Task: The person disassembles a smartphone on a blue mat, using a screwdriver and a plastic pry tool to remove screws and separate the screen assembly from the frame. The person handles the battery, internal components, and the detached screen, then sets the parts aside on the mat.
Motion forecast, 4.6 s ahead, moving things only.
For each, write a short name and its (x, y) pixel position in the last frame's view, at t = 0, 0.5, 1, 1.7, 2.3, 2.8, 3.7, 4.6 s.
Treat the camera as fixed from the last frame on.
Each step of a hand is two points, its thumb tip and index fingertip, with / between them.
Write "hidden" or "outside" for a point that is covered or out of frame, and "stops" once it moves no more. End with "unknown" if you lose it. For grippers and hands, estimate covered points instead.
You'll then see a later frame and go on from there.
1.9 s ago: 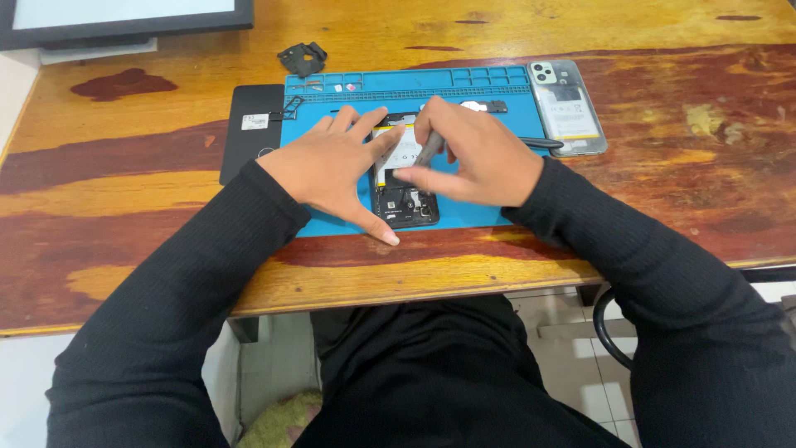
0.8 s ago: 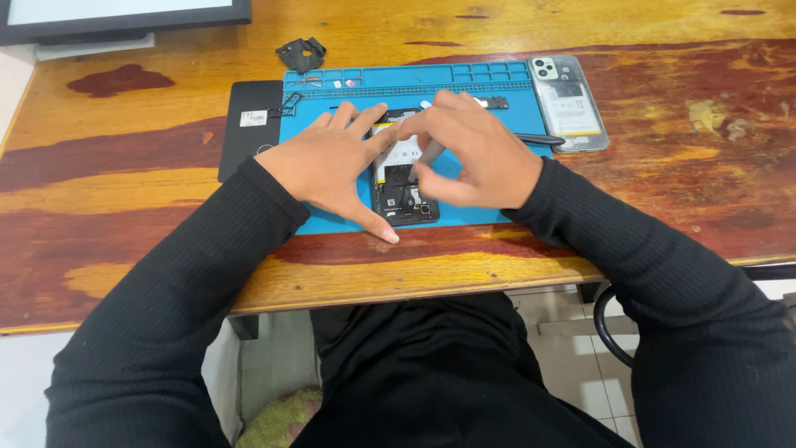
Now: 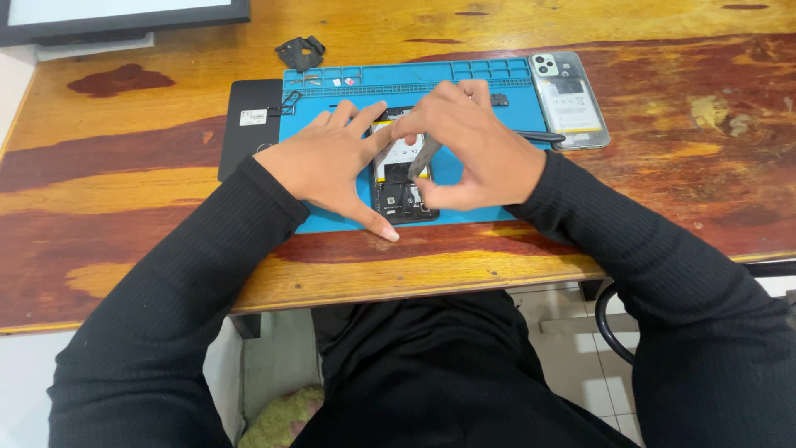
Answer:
gray precision screwdriver: (425, 154) (427, 153) (432, 143) (448, 150) (445, 156) (434, 189) (447, 169) (443, 174)
right hand: (430, 182)/(405, 139) (425, 181)/(401, 140) (418, 163)/(406, 115) (434, 166)/(414, 133) (428, 169)/(409, 144) (436, 207)/(410, 188) (435, 186)/(420, 175) (423, 194)/(413, 169)

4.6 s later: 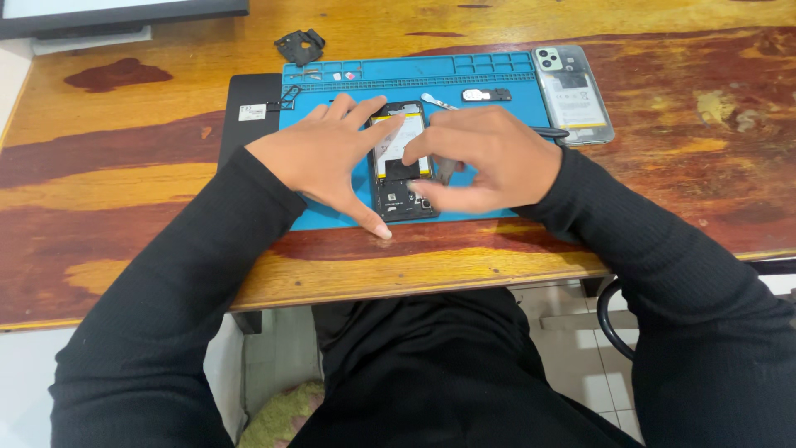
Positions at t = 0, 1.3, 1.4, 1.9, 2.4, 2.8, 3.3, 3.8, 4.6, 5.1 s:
gray precision screwdriver: (445, 168) (452, 176) (454, 174) (451, 174) (451, 175) (449, 181) (439, 189) (435, 191) stops
left hand: (377, 244)/(396, 118) (377, 236)/(394, 120) (391, 214)/(388, 116) (392, 195)/(390, 112) (390, 195)/(390, 111) (390, 192)/(390, 111) (390, 194)/(389, 113) (390, 193)/(389, 111) (392, 172)/(390, 111) (391, 173)/(389, 111)
right hand: (425, 188)/(415, 162) (433, 175)/(423, 168) (433, 172)/(419, 159) (430, 173)/(418, 163) (433, 175)/(418, 166) (426, 178)/(416, 173) (432, 209)/(403, 181) (435, 212)/(397, 184) (415, 205)/(405, 188) (418, 212)/(412, 188)

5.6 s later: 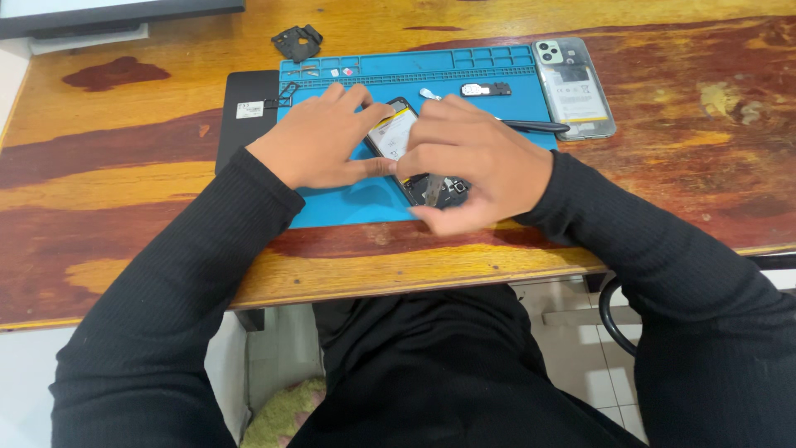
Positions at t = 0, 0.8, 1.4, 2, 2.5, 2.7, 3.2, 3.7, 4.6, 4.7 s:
opened black smartphone: (400, 146) (408, 160) (412, 155) (414, 161) (411, 164) (411, 165) stops
gray precision screwdriver: (434, 188) (435, 155) (433, 144) (440, 142) (422, 170) (423, 168) (450, 132) (451, 130) (451, 123) (458, 115)
right hand: (431, 207)/(417, 177) (418, 162)/(415, 153) (416, 162)/(400, 127) (416, 147)/(411, 132) (417, 191)/(398, 159) (427, 189)/(401, 165) (429, 133)/(424, 124) (430, 129)/(426, 121) (439, 131)/(423, 108) (448, 122)/(433, 103)

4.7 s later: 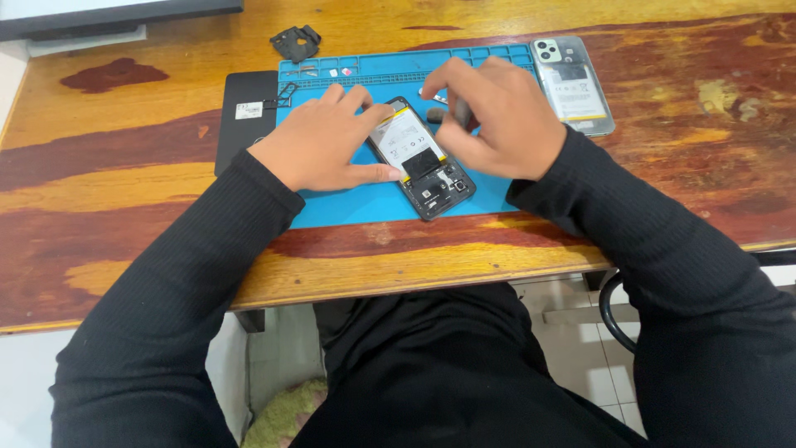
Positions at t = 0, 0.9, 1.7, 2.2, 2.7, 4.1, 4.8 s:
opened black smartphone: (417, 158) (420, 165) (403, 169) (403, 170) (398, 156) (401, 142) (397, 196)
gray precision screwdriver: (460, 112) (461, 88) (473, 61) (435, 169) (446, 163) (453, 106) (447, 185)
left hand: (395, 176)/(386, 107) (394, 207)/(360, 137) (395, 209)/(359, 141) (378, 202)/(381, 138) (383, 186)/(383, 145) (405, 177)/(376, 103) (375, 249)/(354, 176)
right hand: (449, 119)/(434, 99) (438, 88)/(446, 67) (452, 80)/(458, 46) (449, 202)/(427, 155) (442, 177)/(425, 153) (430, 120)/(435, 107) (438, 236)/(455, 195)

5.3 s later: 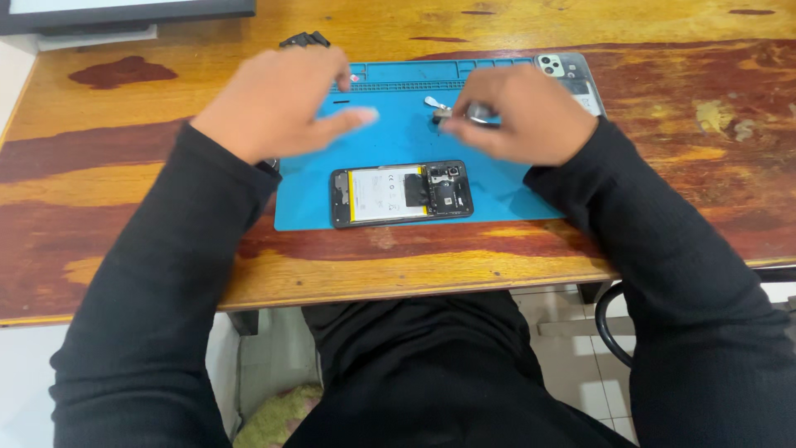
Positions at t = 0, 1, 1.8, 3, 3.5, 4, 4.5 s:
opened black smartphone: (400, 194) (400, 194) (400, 194) (400, 194) (405, 193) (405, 191) (340, 12)
gray precision screwdriver: (480, 112) (491, 116) (491, 117) (500, 102) (509, 86) (516, 80) (511, 90)
black cleaning brush: (442, 117) (442, 117) (455, 121) (478, 107) (499, 130) stops
thin silver pry tool: (437, 105) (437, 105) (437, 105) (479, 122) (446, 95) stops
left hand: (366, 118)/(335, 85) (342, 112)/(311, 94) (328, 174)/(333, 157) (381, 150)/(368, 129) (383, 223)/(388, 152) (388, 222)/(380, 162) (352, 31)/(357, 10)
right hand: (446, 132)/(458, 120) (474, 133)/(481, 122) (472, 134)/(480, 124) (497, 119)/(496, 101) (492, 95)/(502, 87) (501, 90)/(511, 84) (503, 109)/(502, 95)

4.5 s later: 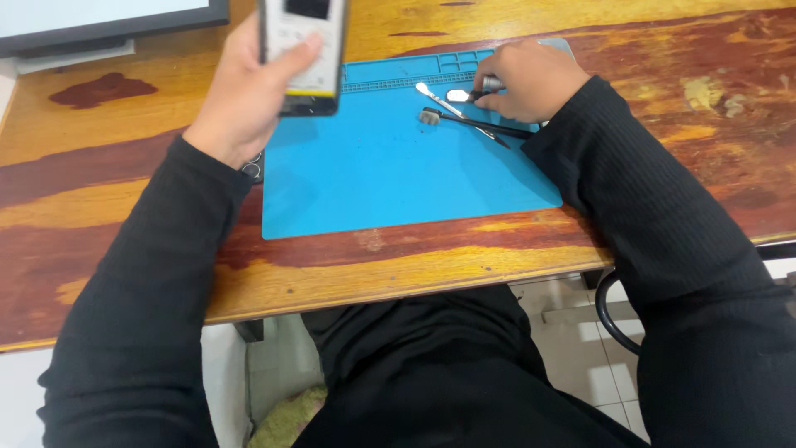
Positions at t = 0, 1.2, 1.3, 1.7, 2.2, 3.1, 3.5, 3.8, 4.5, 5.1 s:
opened black smartphone: (305, 19) (295, 67) (298, 65) (310, 60) (317, 61) (329, 69) (335, 117) (345, 129) (349, 130) (340, 107)
gray precision screwdriver: (493, 83) (456, 120) (450, 115) (395, 146) (421, 119) (437, 86) (453, 57) (433, 95) (430, 125) (440, 121)
black and silver speaker module: (465, 96) (426, 131) (415, 125) (362, 140) (389, 138) (396, 142) stops
left hand: (317, 37)/(323, 15) (301, 66)/(308, 64) (303, 66)/(309, 62) (317, 64)/(323, 61) (325, 70)/(328, 68) (333, 77)/(344, 72) (326, 146)/(323, 105) (337, 157)/(336, 116) (344, 157)/(341, 116) (340, 140)/(358, 38)
right hand: (486, 103)/(484, 89) (448, 140)/(449, 125) (429, 133)/(430, 120) (380, 155)/(383, 144) (398, 129)/(405, 125) (429, 98)/(425, 89) (427, 58)/(455, 72) (395, 131)/(443, 112) (391, 137)/(385, 87) (414, 110)/(413, 25)

